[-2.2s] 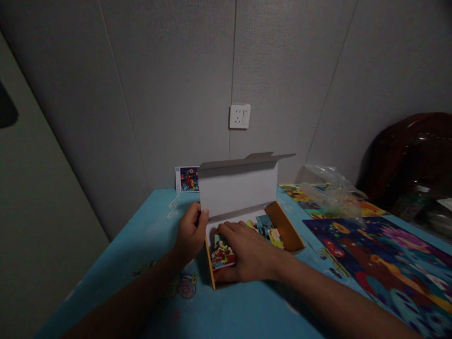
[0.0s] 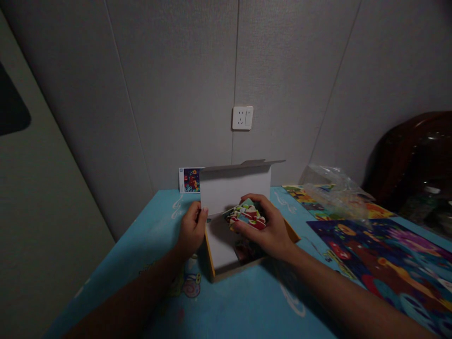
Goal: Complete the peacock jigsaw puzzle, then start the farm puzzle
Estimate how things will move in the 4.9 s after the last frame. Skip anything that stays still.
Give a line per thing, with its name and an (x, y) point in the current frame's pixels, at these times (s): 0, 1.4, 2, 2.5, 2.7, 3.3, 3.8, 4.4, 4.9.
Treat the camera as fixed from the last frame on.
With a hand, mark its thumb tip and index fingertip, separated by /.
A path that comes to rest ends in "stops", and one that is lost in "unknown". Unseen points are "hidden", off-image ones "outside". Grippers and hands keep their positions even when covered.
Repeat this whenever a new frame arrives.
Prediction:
yellow cardboard puzzle box: (244, 222) (208, 200) (208, 200) (208, 200) (208, 200) (207, 201) (215, 192) (218, 195) (226, 197)
stack of colorful jigsaw pieces: (247, 217) (231, 232) (230, 238) (229, 236) (230, 236) (231, 235) (229, 245) stops
loose bunch of colorful jigsaw pieces: (270, 231) (270, 231) (270, 231) (270, 231) (270, 231) (270, 231) (225, 207) (227, 212) (228, 221)
left hand: (208, 210)/(205, 218) (235, 249)/(232, 209) (231, 251)/(230, 215) (227, 249)/(228, 218) (228, 249)/(228, 215) (186, 217)/(186, 208) (195, 200)/(188, 195) (189, 198)/(189, 206) (195, 203)/(196, 203)
right hand: (234, 225)/(242, 201) (232, 248)/(224, 210) (236, 252)/(227, 211) (230, 252)/(221, 220) (230, 251)/(222, 225) (231, 242)/(227, 232) (228, 243)/(223, 238) (239, 217)/(233, 201) (234, 222)/(227, 204)

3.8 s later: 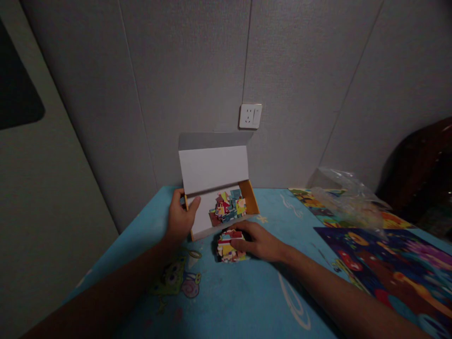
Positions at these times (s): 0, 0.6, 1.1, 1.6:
yellow cardboard puzzle box: (219, 191) (222, 194) (230, 197) (234, 198)
loose bunch of colorful jigsaw pieces: (229, 207) (230, 212) (230, 221) (232, 221)
left hand: (197, 198)/(191, 193) (192, 196)/(192, 204) (197, 201)/(199, 201) (201, 204)/(203, 200)
right hand: (230, 245)/(224, 239) (242, 218)/(237, 202) (237, 223)/(231, 204) (237, 224)/(233, 203)

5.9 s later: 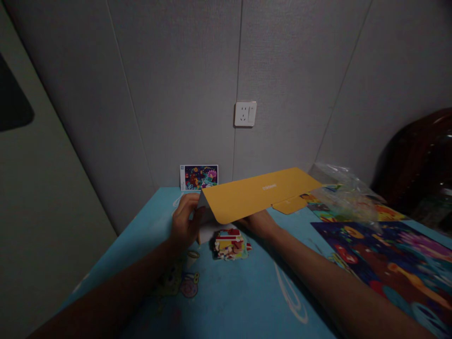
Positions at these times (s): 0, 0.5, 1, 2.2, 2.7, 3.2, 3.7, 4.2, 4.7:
yellow cardboard puzzle box: (240, 202) (238, 202) (228, 200) (214, 192) (210, 189) (223, 198) (217, 204) (232, 191) (269, 188)
loose bunch of colorful jigsaw pieces: hidden hidden (240, 212) (240, 228) (254, 242) stops
left hand: (205, 212)/(206, 207) (201, 210)/(204, 204) (192, 203)/(194, 200) (183, 193)/(183, 199) (180, 191)/(179, 199) (189, 198)/(187, 194) (182, 192)/(181, 186) (197, 198)/(195, 190) (203, 209)/(204, 209)

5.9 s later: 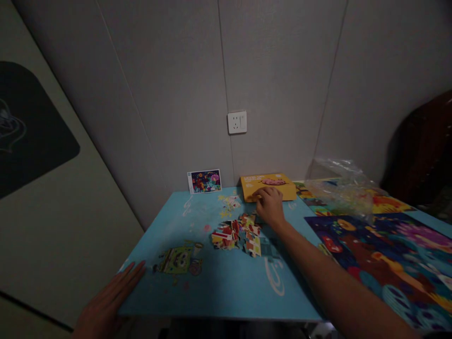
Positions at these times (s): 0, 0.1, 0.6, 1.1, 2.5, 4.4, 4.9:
left hand: (121, 306)/(140, 277) (120, 301)/(140, 273) (148, 314)/(152, 283) (155, 304)/(149, 300) (122, 306)/(160, 270) unknown
right hand: (260, 199)/(254, 196) (257, 201)/(251, 199) (251, 205)/(246, 204) (250, 205)/(245, 206) (247, 206)/(242, 206) unknown

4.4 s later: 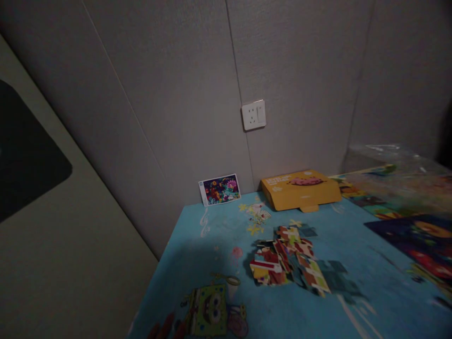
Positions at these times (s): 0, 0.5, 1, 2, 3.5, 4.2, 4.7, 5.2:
stack of colorful jigsaw pieces: (270, 265) (270, 265) (270, 265) (270, 265) (263, 252) (258, 244) stops

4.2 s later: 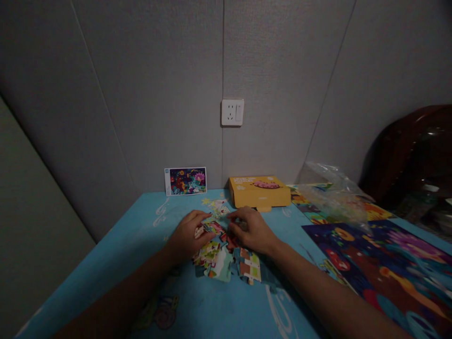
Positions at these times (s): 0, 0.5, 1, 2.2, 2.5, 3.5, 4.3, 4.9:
stack of colorful jigsaw pieces: (208, 237) (206, 240) (206, 241) (200, 234) (197, 234) (186, 225) (179, 225) (180, 224)
loose bunch of colorful jigsaw pieces: (244, 256) (243, 258) (243, 259) (236, 263) stops
left hand: (213, 233)/(213, 217) (209, 233)/(214, 221) (209, 235)/(217, 218) (201, 221)/(200, 209) (205, 238)/(208, 217) (200, 225)/(189, 207) (207, 260)/(212, 232) (206, 267)/(204, 244)
right hand: (231, 225)/(227, 219) (233, 231)/(224, 225) (229, 231)/(224, 209) (223, 285)/(209, 245) (223, 286)/(209, 248) (222, 247)/(220, 223) (223, 252)/(216, 228) (225, 249)/(218, 226)

